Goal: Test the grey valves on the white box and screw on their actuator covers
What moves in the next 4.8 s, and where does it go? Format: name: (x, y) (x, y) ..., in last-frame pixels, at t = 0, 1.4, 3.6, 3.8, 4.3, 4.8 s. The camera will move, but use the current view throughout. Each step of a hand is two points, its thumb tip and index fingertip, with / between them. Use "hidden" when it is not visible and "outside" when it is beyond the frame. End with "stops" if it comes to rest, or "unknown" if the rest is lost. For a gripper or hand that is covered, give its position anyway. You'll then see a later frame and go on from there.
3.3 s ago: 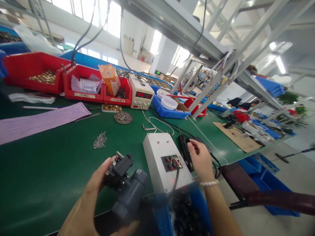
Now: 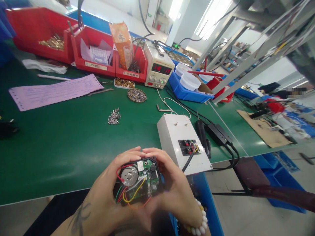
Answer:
grey valve with open black actuator: (138, 184) (132, 189) (132, 191) (131, 191) (131, 191) (136, 167)
left hand: (148, 202)/(140, 160) (121, 198)/(122, 181) unknown
right hand: (134, 225)/(144, 158) (114, 226)/(140, 162) (113, 227)/(134, 170) (123, 224)/(134, 169) (115, 231)/(133, 170) (156, 147)/(158, 131)

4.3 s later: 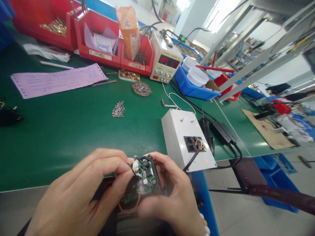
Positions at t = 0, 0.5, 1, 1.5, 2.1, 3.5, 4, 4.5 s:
grey valve with open black actuator: (140, 185) (143, 161) (139, 157) (135, 153) (135, 144) stops
right hand: (126, 224)/(140, 164) (166, 142)/(167, 126) (179, 114)/(179, 120) (184, 109)/(182, 123) (179, 115)/(179, 120) (172, 119)/(174, 121) stops

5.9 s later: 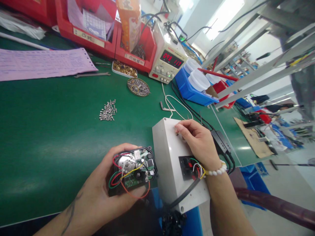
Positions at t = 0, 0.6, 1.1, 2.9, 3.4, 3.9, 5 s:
grey valve with open black actuator: (133, 172) (130, 170) (128, 168) hidden (129, 176) hidden (133, 181)
left hand: (144, 182)/(136, 150) (125, 152)/(134, 151) (122, 148)/(135, 149) unknown
right hand: (176, 125)/(175, 129) (179, 124)/(177, 132) (177, 124)/(177, 132) (183, 120)/(178, 133) (178, 126)/(177, 130) (176, 128)/(176, 130) (178, 123)/(176, 130)

